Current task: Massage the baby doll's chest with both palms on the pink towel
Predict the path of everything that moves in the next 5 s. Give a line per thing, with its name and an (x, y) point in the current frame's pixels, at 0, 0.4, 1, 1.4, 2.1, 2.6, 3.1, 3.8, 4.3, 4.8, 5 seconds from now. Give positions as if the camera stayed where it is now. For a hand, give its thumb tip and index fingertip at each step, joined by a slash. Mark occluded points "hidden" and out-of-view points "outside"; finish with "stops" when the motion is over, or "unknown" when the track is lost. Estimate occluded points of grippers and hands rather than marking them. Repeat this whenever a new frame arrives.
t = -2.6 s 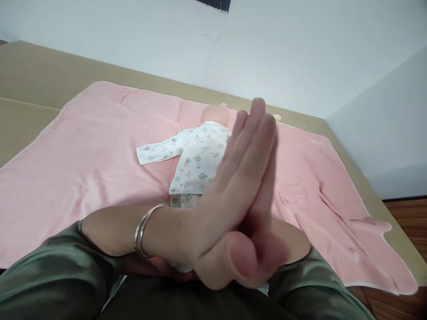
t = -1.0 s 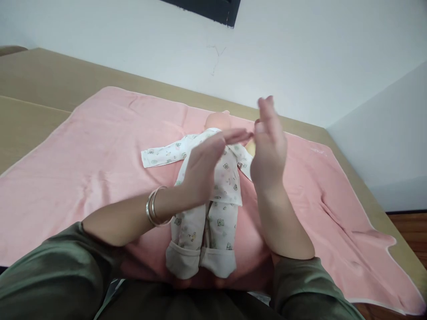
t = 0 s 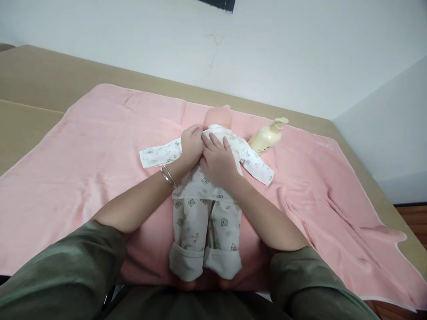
left hand: (200, 128)/(208, 130) (203, 131)/(211, 130) (206, 132)/(211, 129) (216, 138)/(219, 133) (215, 144)/(211, 132) (213, 141)/(210, 134) (208, 134)/(207, 139) (210, 136)/(209, 135) (211, 136)/(211, 135) (214, 146)/(214, 141) (211, 140)/(212, 142)
right hand: (203, 153)/(197, 138) (205, 151)/(200, 136) (208, 151)/(208, 135) (218, 139)/(223, 125) (225, 135)/(227, 132) (220, 140)/(220, 133) (218, 145)/(220, 138) (214, 150)/(214, 138) (218, 140)/(225, 129) (219, 139)/(225, 127) (218, 142)/(223, 131)

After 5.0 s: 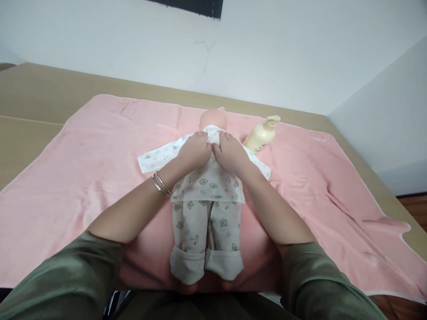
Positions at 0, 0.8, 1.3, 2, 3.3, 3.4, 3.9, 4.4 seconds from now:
right hand: (214, 143)/(219, 132) (214, 146)/(214, 138) (217, 142)/(217, 142) (215, 148)/(214, 137) (210, 148)/(210, 134) (212, 141)/(214, 129) (211, 146)/(216, 135) (210, 148)/(217, 135)

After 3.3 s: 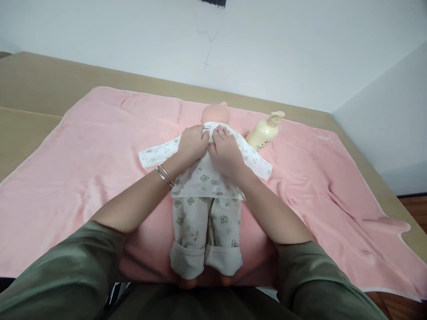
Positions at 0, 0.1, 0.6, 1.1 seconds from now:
left hand: (205, 130)/(207, 136) (206, 132)/(207, 135) (202, 135)/(205, 139) (205, 138)/(206, 142)

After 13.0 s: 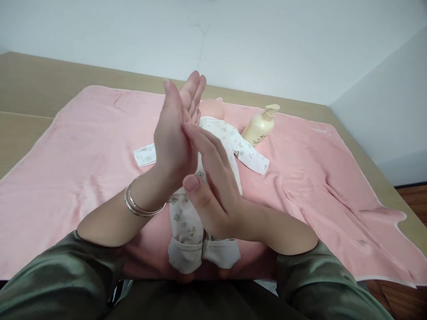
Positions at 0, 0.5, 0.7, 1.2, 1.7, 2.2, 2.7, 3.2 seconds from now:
right hand: (182, 184)/(178, 125) (218, 128)/(223, 82) (234, 106)/(225, 87) (207, 137)/(199, 124) (199, 146)/(198, 128) (200, 146)/(203, 127) (205, 140)/(209, 125) (216, 127)/(219, 119)

